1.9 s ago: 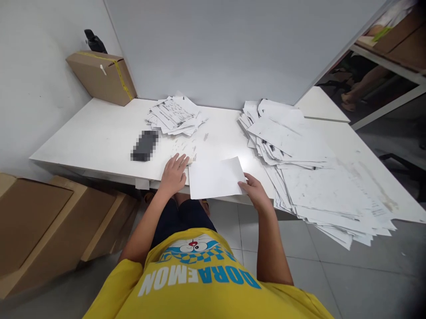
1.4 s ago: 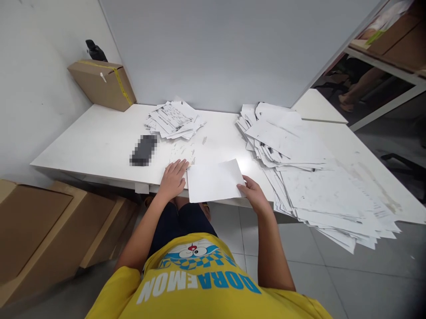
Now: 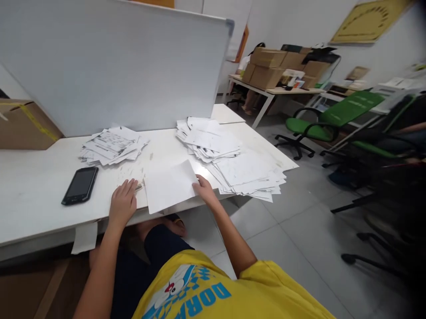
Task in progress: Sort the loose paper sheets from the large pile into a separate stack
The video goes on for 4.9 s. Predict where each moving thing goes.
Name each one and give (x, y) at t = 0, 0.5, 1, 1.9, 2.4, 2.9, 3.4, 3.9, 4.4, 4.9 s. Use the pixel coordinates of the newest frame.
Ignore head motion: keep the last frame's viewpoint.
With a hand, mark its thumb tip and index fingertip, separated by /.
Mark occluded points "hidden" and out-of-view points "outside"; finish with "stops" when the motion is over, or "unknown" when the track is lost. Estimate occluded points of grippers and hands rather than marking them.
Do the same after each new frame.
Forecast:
folded white sheet with printed tables: (171, 186) (232, 145) (217, 146) stops
left hand: (133, 196)/(138, 179) (135, 197)/(139, 181) (134, 195)/(138, 180) (112, 196)/(109, 183) (97, 190)/(80, 187) (97, 189)/(80, 187) (98, 188)/(81, 186) (98, 188)/(80, 187) (97, 188)/(80, 187) (109, 189)/(108, 178)
right hand: (194, 185)/(190, 178) (239, 161)/(247, 153) (224, 159)/(226, 155) (154, 191)/(150, 180) (139, 189)/(141, 186) (137, 188)/(139, 186) (138, 187)/(141, 186) (138, 186)/(140, 185) stops

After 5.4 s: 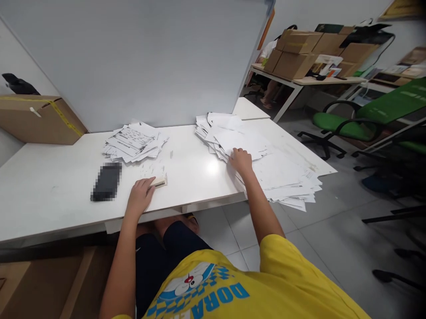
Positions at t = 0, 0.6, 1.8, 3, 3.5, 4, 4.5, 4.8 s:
folded white sheet with printed tables: (238, 143) (237, 132) (202, 181) (193, 206) (199, 206) (198, 205) (196, 201) (196, 195)
left hand: (154, 187)/(155, 178) (154, 187)/(156, 179) (155, 187)/(155, 178) (179, 214)/(181, 216) (180, 212)/(180, 212) (180, 210)/(181, 210) (178, 202)/(182, 202) (158, 196)/(159, 190)
right hand: (232, 158)/(234, 152) (260, 144)/(256, 140) (213, 192)/(211, 188) (221, 197)/(214, 196) (220, 206)/(219, 198) (222, 202)/(219, 197) (205, 208)/(205, 204) (200, 201)/(206, 201)

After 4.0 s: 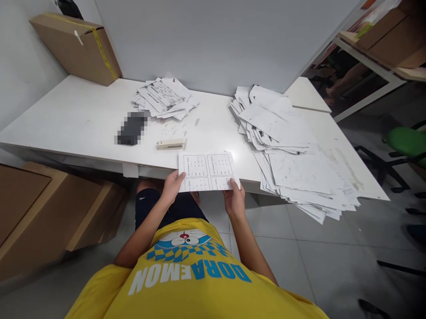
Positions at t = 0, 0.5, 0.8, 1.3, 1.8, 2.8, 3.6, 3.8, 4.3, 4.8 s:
folded white sheet with printed tables: (208, 172) (208, 166) (209, 161) (203, 158) (203, 160) (164, 90) (162, 95) stops
left hand: (188, 172)/(189, 173) (189, 164)/(192, 166) (172, 153)/(173, 148) (174, 150)/(178, 139) (169, 150)/(179, 141) (168, 153)/(177, 140) (168, 149)/(177, 137) (168, 149)/(176, 137) stops
right hand: (232, 178)/(230, 173) (213, 177)/(214, 175) (211, 170)/(216, 172) (207, 167)/(212, 173) (206, 169)/(213, 175) (172, 92)/(175, 88) (275, 126)/(292, 124) (279, 126)/(288, 116) (295, 123)/(296, 119) (267, 122)/(279, 118)

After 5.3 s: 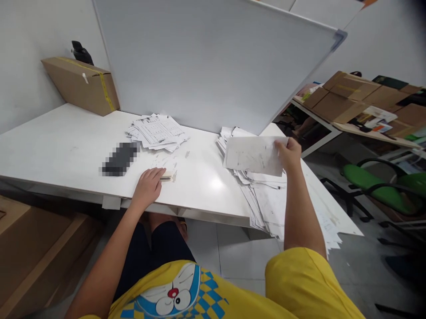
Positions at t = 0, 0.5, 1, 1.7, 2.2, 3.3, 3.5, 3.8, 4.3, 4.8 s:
folded white sheet with scribbles: (256, 155) (262, 176) (226, 182) (221, 192) (223, 185) (198, 192) (197, 194) (198, 194) (201, 192) (183, 131)
left hand: (159, 180)/(166, 169) (208, 190)/(193, 165) (188, 176)/(187, 164) (189, 179)/(191, 180) (187, 180)/(189, 178) (163, 180)/(170, 172) (164, 180)/(171, 170) (162, 181)/(172, 171) (163, 182)/(171, 169) (168, 180)/(170, 168)
right hand: (275, 142)/(276, 143) (289, 158)/(295, 159) (254, 183)/(255, 181) (244, 191)/(246, 194) (235, 192)/(241, 189) (217, 197)/(220, 193) (216, 197)/(219, 193) (217, 196)/(220, 193) (223, 196)/(224, 192) (190, 140)/(190, 134)

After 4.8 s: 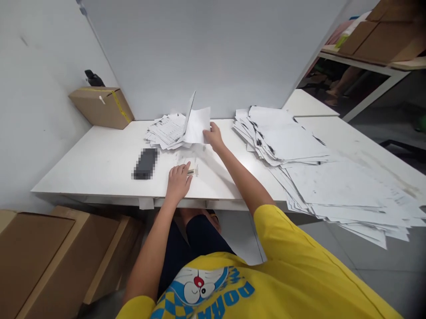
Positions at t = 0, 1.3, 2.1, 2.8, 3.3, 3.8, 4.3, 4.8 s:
folded white sheet with scribbles: (196, 123) (174, 129) stops
large white sheet with black-stained edge: (286, 133) (279, 122) (231, 196) (243, 201) (238, 202) (238, 202) (233, 193) (233, 172)
left hand: (191, 175)/(190, 162) (190, 171)/(189, 159) (223, 210)/(223, 209) (216, 207)/(218, 214) (212, 207)/(215, 214) (218, 208)/(221, 213) (209, 183)/(209, 185) (188, 170)/(187, 159)
right hand: (204, 131)/(203, 125) (287, 139)/(280, 142) (261, 211)/(256, 201) (277, 211)/(278, 210) (268, 211)/(266, 207) (267, 213)/(265, 210) (262, 204)/(254, 194) (230, 191)/(232, 180)

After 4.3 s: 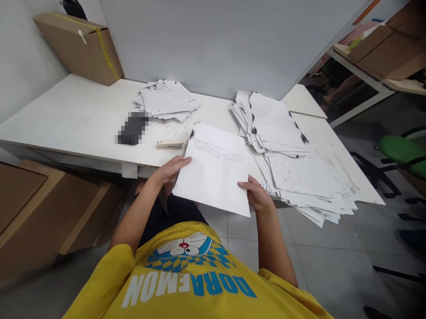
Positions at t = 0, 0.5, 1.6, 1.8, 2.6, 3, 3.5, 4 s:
large white sheet with black-stained edge: (214, 167) (219, 150) (216, 162) (215, 161) (239, 125) (174, 87) (162, 100) (164, 103)
left hand: (194, 158)/(193, 161) (175, 143)/(176, 133) (169, 151)/(180, 138) (169, 152)/(180, 138) (168, 152)/(178, 139) (169, 155)/(179, 142) (168, 153)/(178, 140) (171, 149)/(180, 139)
right hand: (238, 182)/(233, 175) (212, 170)/(216, 160) (205, 179)/(210, 171) (203, 178)/(206, 171) (221, 139)/(225, 132) (165, 98)/(167, 100) (159, 111)/(156, 115) (232, 123)/(234, 120)

